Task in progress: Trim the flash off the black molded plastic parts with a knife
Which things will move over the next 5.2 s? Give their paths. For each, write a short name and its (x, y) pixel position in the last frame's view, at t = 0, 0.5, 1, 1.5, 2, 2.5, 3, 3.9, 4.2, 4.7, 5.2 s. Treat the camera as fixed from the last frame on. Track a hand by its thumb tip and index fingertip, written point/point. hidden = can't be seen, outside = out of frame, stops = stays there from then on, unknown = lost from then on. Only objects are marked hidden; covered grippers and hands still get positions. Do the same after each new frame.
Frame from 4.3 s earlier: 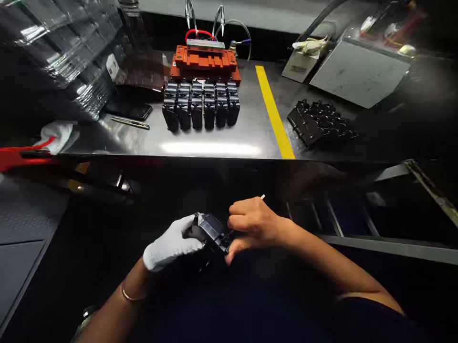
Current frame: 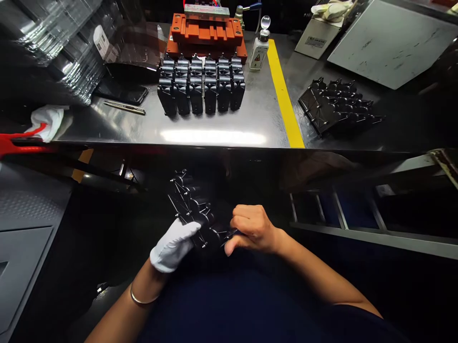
black molded plastic part: (195, 212) (199, 217) (211, 199) (191, 205) (196, 212) (195, 211) (199, 214) (212, 225) (199, 210) (196, 209) (200, 215)
slim metal trimming knife: (230, 232) (234, 226) (261, 195) (243, 205) (263, 195) (232, 222) (229, 209) (257, 209) (244, 208) (223, 204) (230, 213)
left hand: (200, 222)/(207, 208) (197, 215)/(205, 210) (201, 220)/(205, 214) (196, 204)/(195, 201) (199, 225)/(199, 223) (203, 226)/(207, 215) (203, 217)/(202, 211) (209, 221)/(223, 216) (190, 208)/(198, 195) (196, 212)/(198, 202) (196, 216)/(206, 203)
right hand: (223, 256)/(239, 236) (232, 235)/(239, 231) (237, 208)/(240, 187) (229, 204)/(228, 207) (244, 189)/(245, 188) (222, 237)/(238, 227) (230, 213)/(233, 218) (241, 228)/(247, 231) (241, 203)/(231, 212) (222, 204)/(218, 215) (231, 217)/(225, 218)

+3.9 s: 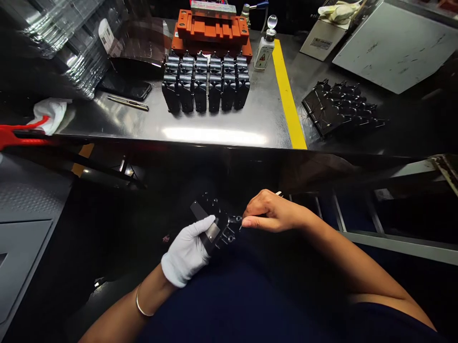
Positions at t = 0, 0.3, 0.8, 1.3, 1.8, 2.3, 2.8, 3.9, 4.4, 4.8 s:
black molded plastic part: (213, 223) (200, 207) (198, 207) (201, 213) (200, 214) (198, 215) (198, 215) (196, 214) (195, 213) (184, 211)
slim metal trimming knife: (259, 209) (246, 206) (225, 203) (232, 211) (232, 213) (235, 216) (235, 215) (230, 212) (229, 197) (227, 217)
left hand: (211, 219)/(224, 214) (191, 205)/(200, 193) (197, 210)/(200, 199) (198, 214)/(208, 200) (199, 216)/(210, 202) (202, 218)/(206, 209) (203, 217)/(204, 211) (197, 218)/(205, 205) (201, 219)/(198, 218) unknown
right hand: (243, 227)/(249, 230) (244, 201)/(233, 210) (225, 202)/(220, 213) (233, 215)/(227, 217) (234, 218)/(227, 219) (236, 218)/(227, 221) (236, 218)/(227, 220) (231, 215)/(224, 214) (235, 197)/(228, 198) (228, 219)/(223, 229)

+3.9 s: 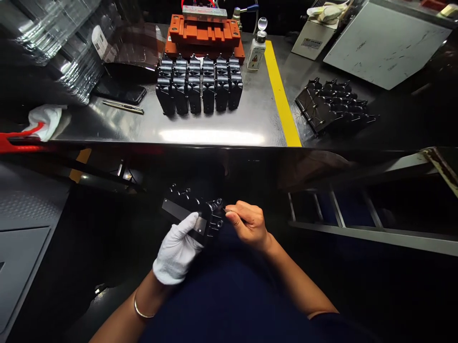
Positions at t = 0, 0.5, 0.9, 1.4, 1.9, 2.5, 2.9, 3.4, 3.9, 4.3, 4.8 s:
black molded plastic part: (193, 214) (192, 213) (181, 212) (166, 211) (184, 211) (175, 208) (198, 211) (198, 212) (204, 218) (199, 209) (204, 245)
slim metal trimming knife: (226, 211) (225, 196) (223, 216) (220, 215) (240, 190) (245, 215) (256, 209) (256, 209) (245, 219) (226, 193) (220, 223)
left hand: (195, 218)/(202, 205) (198, 219)/(195, 219) unknown
right hand: (227, 214)/(220, 214) (232, 196)/(225, 198) (224, 217)/(219, 228) (222, 217)/(225, 233) (235, 198)/(233, 188) (223, 213)/(229, 223) (229, 229)/(239, 231) (230, 229)/(241, 232) (225, 244)/(215, 220) (225, 198)/(219, 191) (225, 224)/(209, 215)

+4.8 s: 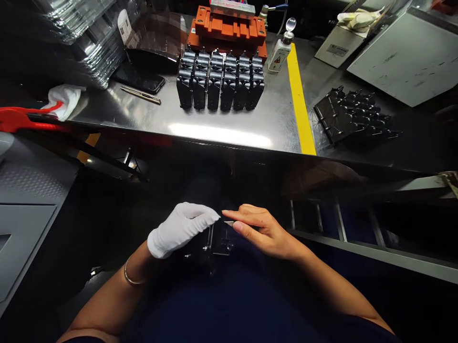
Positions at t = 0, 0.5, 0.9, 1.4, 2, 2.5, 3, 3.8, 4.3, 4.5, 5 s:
black molded plastic part: (213, 243) (215, 243) (217, 244) (216, 238) (217, 238) (217, 238) (221, 242) (218, 233) (216, 227) (217, 226) (211, 219)
slim metal trimming knife: (231, 223) (232, 226) (232, 223) (232, 221) (232, 228) (234, 228) (248, 244) (242, 224) (243, 222) (249, 220) (238, 210)
left hand: (217, 215)/(220, 224) (218, 217)/(219, 226) (219, 217)/(221, 227) (216, 215)/(216, 225) (219, 214)/(216, 224) (218, 212)/(216, 224) (223, 220)/(217, 232) (217, 205)/(215, 216) (215, 203)/(216, 208) (214, 202)/(216, 208) (214, 186)/(210, 205)
right hand: (236, 224)/(220, 213) (237, 230)/(222, 218) (235, 226)/(222, 222) (236, 218)/(237, 231) (236, 228)/(238, 241) (240, 226)/(237, 239) (247, 252)/(249, 256) (228, 243)/(242, 232) (229, 236)/(238, 224) (230, 233)/(243, 230) (244, 211)/(241, 221)

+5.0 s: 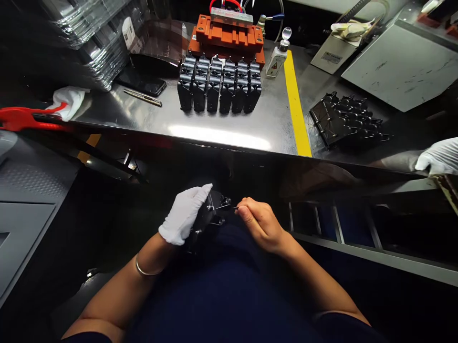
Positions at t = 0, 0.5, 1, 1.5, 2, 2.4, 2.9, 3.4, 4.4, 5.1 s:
black molded plastic part: (209, 217) (207, 220) (212, 217) (220, 223) (221, 220) (243, 167) (266, 92) stops
black molded plastic part: hidden hidden hidden hidden hidden hidden hidden (344, 131) (221, 164) (219, 162)
slim metal trimming knife: (235, 208) (253, 209) (233, 215) (237, 231) (254, 221) (269, 183) hidden hidden (259, 144) (260, 142)
left hand: (212, 185)/(207, 203) (210, 186)/(204, 204) (210, 186)/(210, 202) (215, 196)/(213, 207) (213, 192)/(210, 204) (212, 169)/(208, 164) (212, 179)/(209, 179) (224, 181)/(221, 182) (218, 165)/(221, 161) (215, 164)/(219, 160)
right hand: (241, 209)/(237, 219) (235, 204)/(233, 209) (234, 215)/(234, 226) (240, 234)/(249, 248) (231, 240)/(249, 240) (251, 176)/(252, 165) (266, 81)/(270, 83) (334, 132)/(346, 129) (239, 135)/(242, 142) (240, 136)/(243, 143)

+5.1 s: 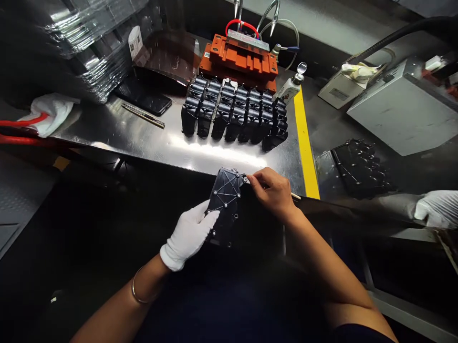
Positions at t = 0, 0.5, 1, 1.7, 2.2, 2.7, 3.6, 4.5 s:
black molded plastic part: (224, 206) (224, 207) (224, 206) (224, 206) (224, 205) (225, 207) (214, 259) (200, 229)
slim metal trimming knife: (272, 188) (272, 201) (274, 199) (273, 199) (271, 202) (271, 215) (262, 268) (255, 276)
left hand: (221, 212)/(224, 200) (222, 212)/(223, 201) (220, 211)/(222, 200) (221, 212)/(221, 200) (221, 210)/(220, 199) (222, 212)/(222, 201) (204, 254)/(211, 235) (205, 233)/(205, 225)
right hand: (250, 177)/(252, 183) (248, 195)/(251, 200) (246, 195)/(249, 199) (246, 194)/(250, 198) (247, 196)/(251, 201) (250, 200)/(251, 209) (242, 237)/(245, 244) (253, 240)/(240, 241)

